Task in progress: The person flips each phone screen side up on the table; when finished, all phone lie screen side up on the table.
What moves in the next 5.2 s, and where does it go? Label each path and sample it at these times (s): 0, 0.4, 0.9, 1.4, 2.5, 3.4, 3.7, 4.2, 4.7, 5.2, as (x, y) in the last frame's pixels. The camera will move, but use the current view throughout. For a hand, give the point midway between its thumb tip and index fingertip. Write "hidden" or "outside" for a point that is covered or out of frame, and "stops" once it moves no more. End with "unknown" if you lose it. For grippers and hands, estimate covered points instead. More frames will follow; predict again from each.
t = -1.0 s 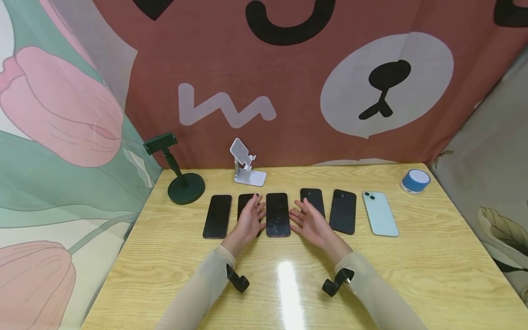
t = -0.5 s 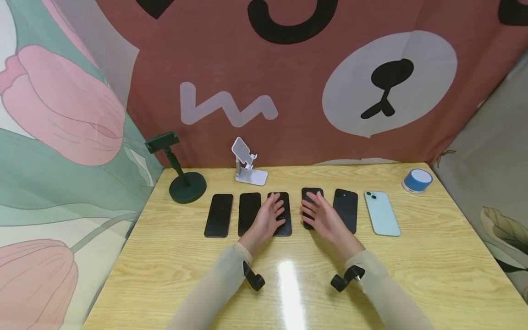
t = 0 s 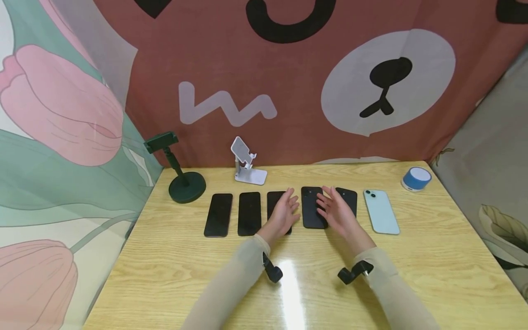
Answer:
left hand: (294, 189) (298, 191) (296, 190) (295, 188) (297, 189) (294, 192) (296, 191) (301, 190) (304, 194) (304, 196)
right hand: (330, 187) (336, 188) (335, 189) (334, 187) (337, 187) (333, 192) (328, 195) (319, 199) (323, 199) (329, 197)

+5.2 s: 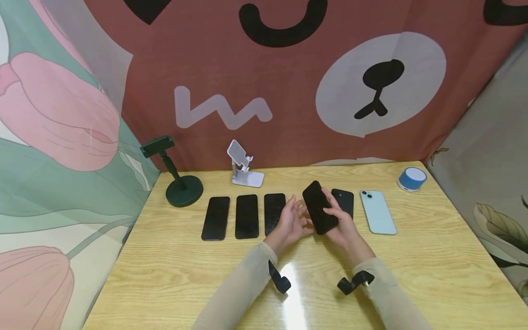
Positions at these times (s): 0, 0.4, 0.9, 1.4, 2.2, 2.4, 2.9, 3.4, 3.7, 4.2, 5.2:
dark navy smartphone: (320, 208) (319, 208) (315, 211) (314, 212) (312, 215) (312, 215) (310, 215) (309, 214) stops
right hand: (326, 198) (329, 197) (331, 195) (335, 195) (336, 194) (336, 195) (335, 194) (333, 194) (335, 195) (336, 196) (349, 192)

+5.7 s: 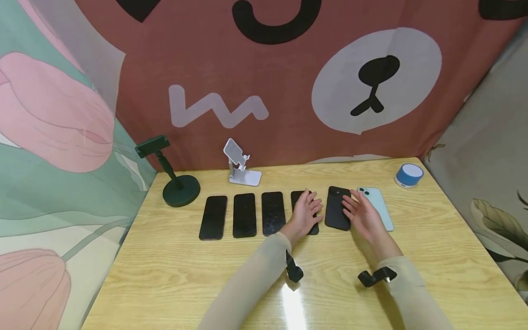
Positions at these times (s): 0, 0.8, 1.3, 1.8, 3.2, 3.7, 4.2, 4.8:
left hand: (315, 191) (322, 188) (323, 188) (324, 188) (319, 190) (323, 188) stops
right hand: (360, 190) (365, 194) (362, 193) (368, 192) (364, 193) (351, 189) (342, 195) (348, 196)

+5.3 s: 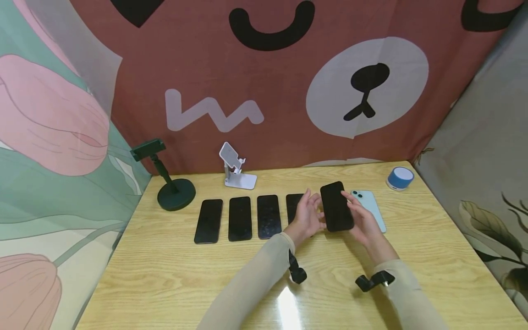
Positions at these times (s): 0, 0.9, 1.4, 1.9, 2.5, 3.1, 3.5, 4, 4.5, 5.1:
right hand: (348, 197) (350, 197) (350, 197) (349, 197) (352, 197) (354, 197) (354, 198) (357, 198) (383, 203) (399, 211)

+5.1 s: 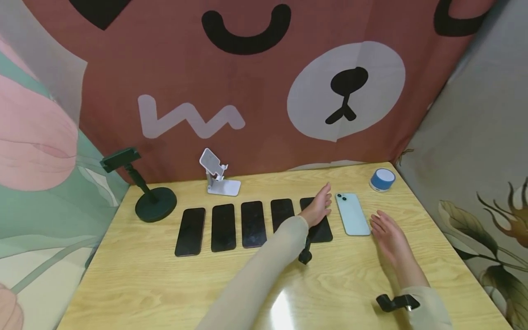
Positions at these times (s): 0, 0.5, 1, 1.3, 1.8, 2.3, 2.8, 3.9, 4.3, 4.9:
left hand: (333, 184) (339, 179) (344, 180) (343, 183) (341, 185) (340, 186) (341, 188) (340, 187) stops
right hand: (382, 214) (385, 223) (381, 219) (374, 209) (376, 210) (374, 218) (373, 215) (350, 205) (351, 203) (354, 201)

